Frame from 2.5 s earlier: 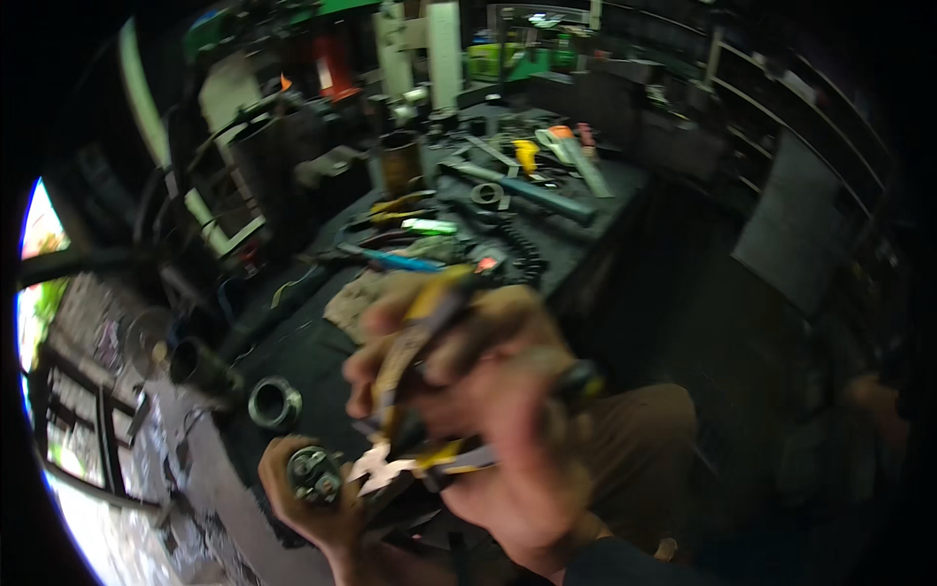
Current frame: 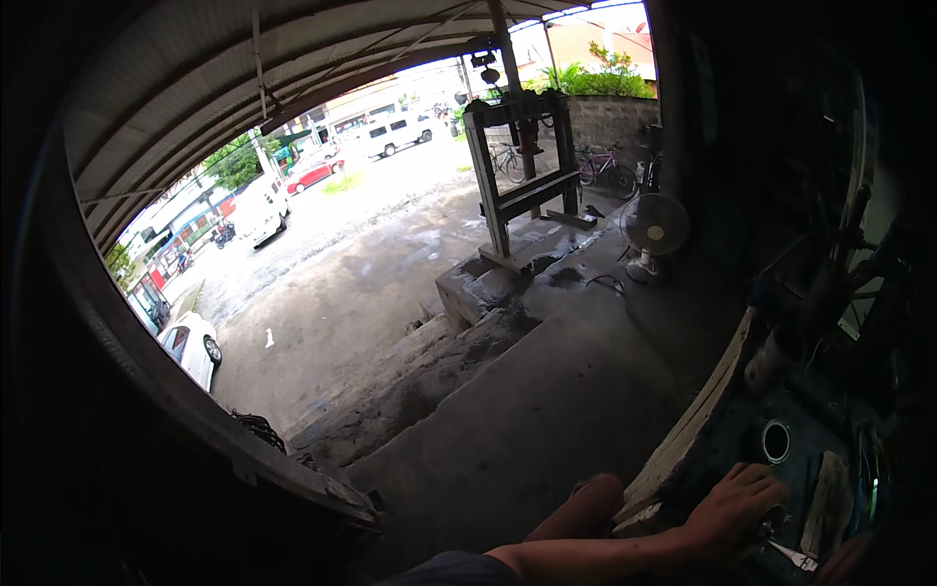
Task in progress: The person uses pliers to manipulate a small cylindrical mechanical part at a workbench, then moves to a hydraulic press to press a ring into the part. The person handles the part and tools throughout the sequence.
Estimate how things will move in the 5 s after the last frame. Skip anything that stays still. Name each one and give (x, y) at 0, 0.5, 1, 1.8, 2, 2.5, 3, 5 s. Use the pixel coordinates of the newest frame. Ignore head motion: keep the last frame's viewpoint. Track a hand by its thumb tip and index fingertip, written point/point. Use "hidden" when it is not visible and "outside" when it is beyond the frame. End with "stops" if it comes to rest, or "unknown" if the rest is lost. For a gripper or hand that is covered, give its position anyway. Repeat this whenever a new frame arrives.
cylindrical starter solenoid with terminal studs: (772, 520) (768, 522) (764, 524) (759, 528) (754, 522) (753, 522) (758, 526) (772, 525)
left hand: (762, 529)/(779, 502) (759, 531)/(780, 497) (758, 530)/(779, 498) (749, 530)/(775, 503) (751, 528)/(774, 497) (747, 527)/(771, 500) (743, 535)/(776, 501) (759, 528)/(782, 495)

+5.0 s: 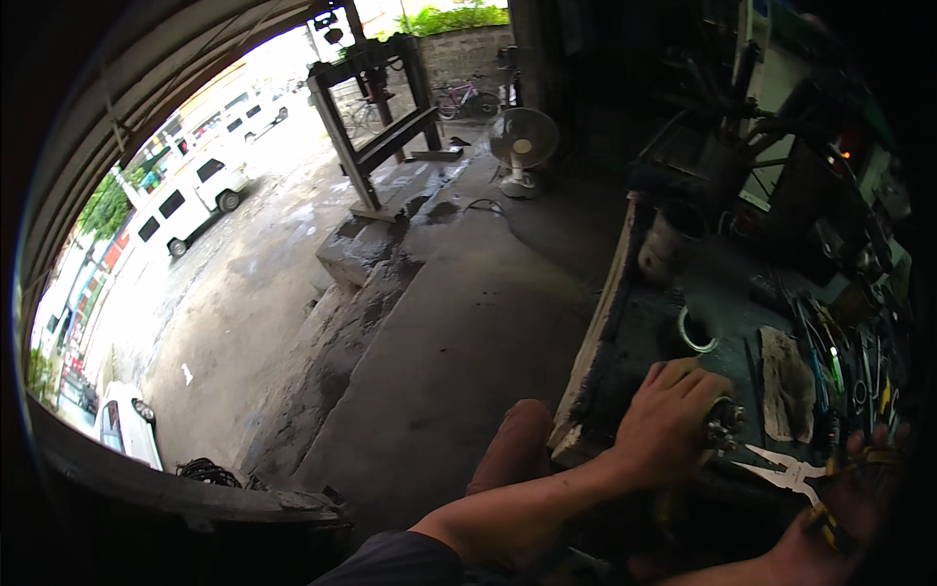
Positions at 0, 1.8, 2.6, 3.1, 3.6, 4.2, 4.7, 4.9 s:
cylindrical starter solenoid with terminal studs: (722, 425) (721, 424) (698, 424) (699, 426) (698, 428) (699, 425) (718, 421) (716, 423)
yellow and grey long-nose pliers: hidden hidden (811, 489) (800, 483) (805, 485) (792, 473) (815, 477) (809, 476)

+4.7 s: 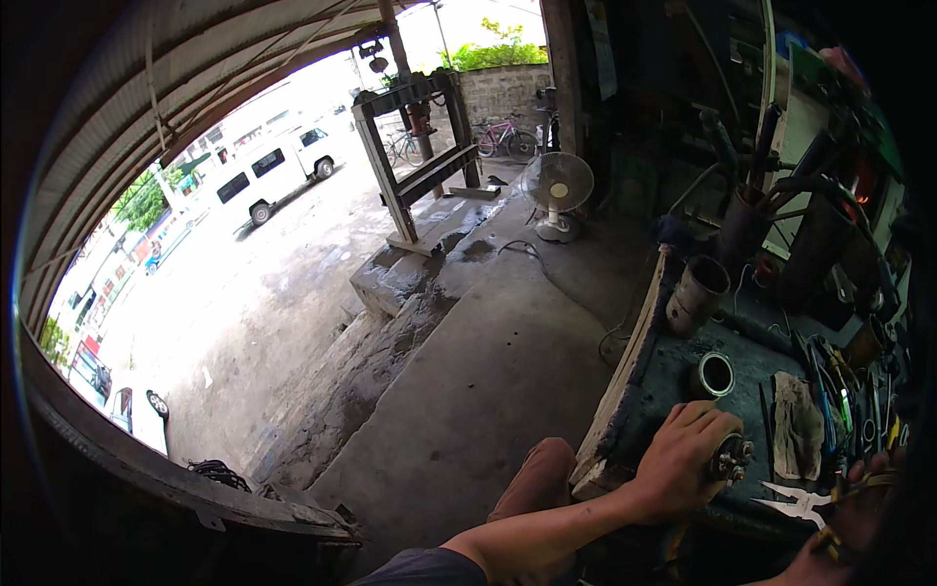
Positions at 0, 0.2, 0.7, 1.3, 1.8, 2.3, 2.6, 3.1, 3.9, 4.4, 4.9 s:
yellow and grey long-nose pliers: (817, 507) (812, 508) (806, 511) (803, 515) (806, 509) (802, 518) (802, 510) (806, 506) (800, 521) (803, 520) (796, 525)

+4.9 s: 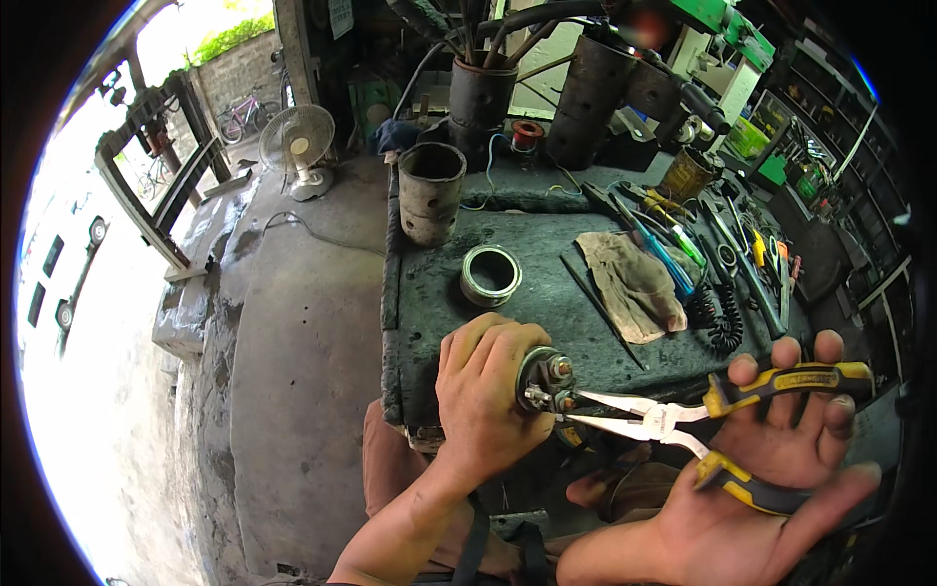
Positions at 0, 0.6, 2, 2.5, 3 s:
cylindrical starter solenoid with terminal studs: (545, 381) (539, 383) (529, 371) stops
yellow and grey long-nose pliers: (693, 425) (689, 431) (720, 415) (694, 409) (693, 412)
right hand: (854, 505)/(854, 381) (838, 517)/(841, 416) (860, 459)/(835, 377) (847, 469)/(821, 359) (851, 478)/(818, 381)

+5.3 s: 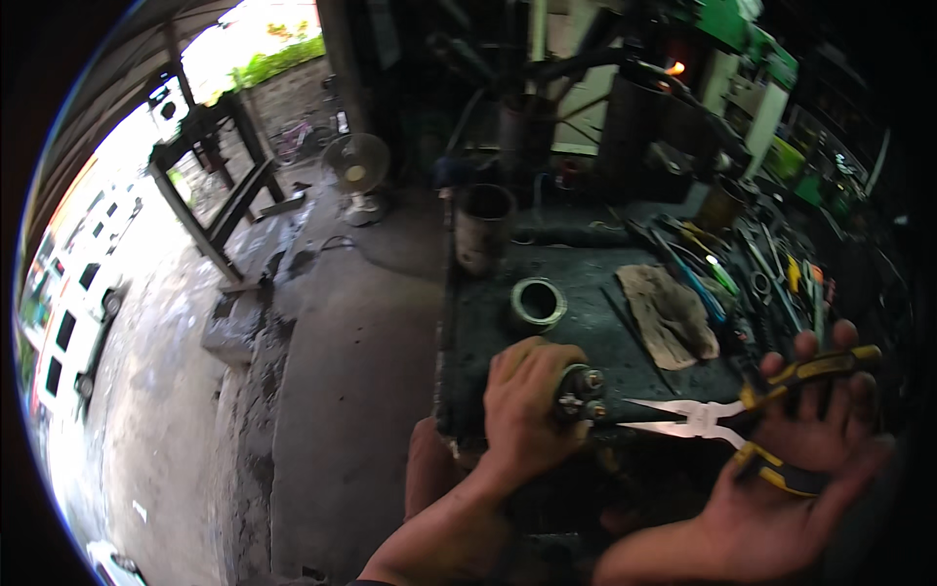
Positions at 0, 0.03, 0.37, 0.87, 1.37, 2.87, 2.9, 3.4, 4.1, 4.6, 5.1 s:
yellow and grey long-nose pliers: (732, 419) (729, 422) (704, 419) (700, 416) (697, 419) (723, 395) (722, 403) (701, 418) (685, 426) (676, 422) (715, 410)
right hand: (872, 450)/(864, 361) (867, 467)/(860, 373) (869, 482)/(850, 371) (863, 465)/(836, 366) (866, 452)/(823, 409) (867, 410)/(844, 317) (867, 431)/(847, 331) (855, 494)/(849, 367) (860, 501)/(820, 438) (834, 448)/(811, 438) (879, 458)/(858, 351)

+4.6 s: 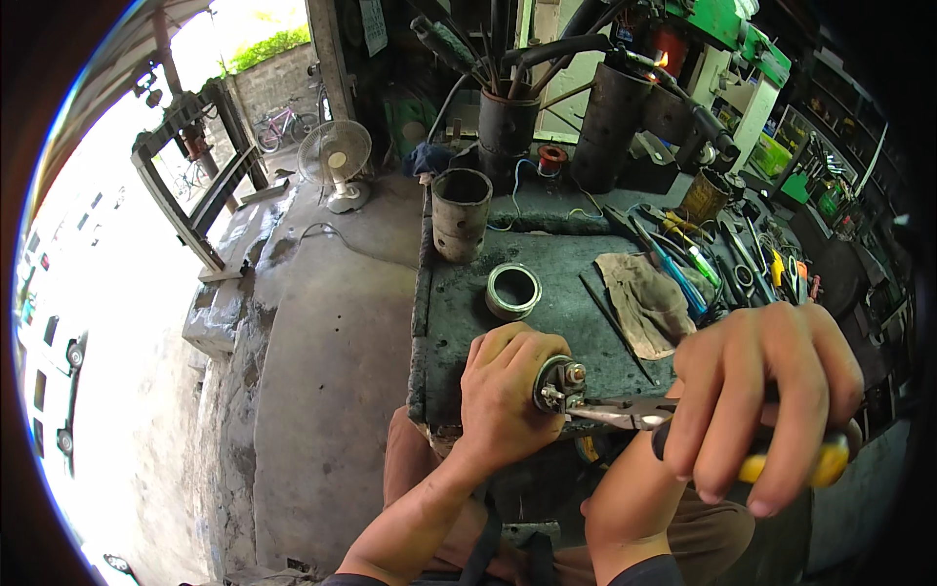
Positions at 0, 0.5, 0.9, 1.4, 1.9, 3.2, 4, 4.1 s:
yellow and grey long-nose pliers: (654, 418) (695, 405) (680, 410) (678, 412) (667, 419) (683, 405) (648, 416) (632, 410)
right hand: (819, 448)/(795, 436) (866, 456)/(845, 348) (844, 470)/(832, 366) (841, 478)/(828, 378) (850, 477)/(806, 437) (849, 465)/(832, 364) (838, 476)/(794, 449) (849, 443)/(798, 435)

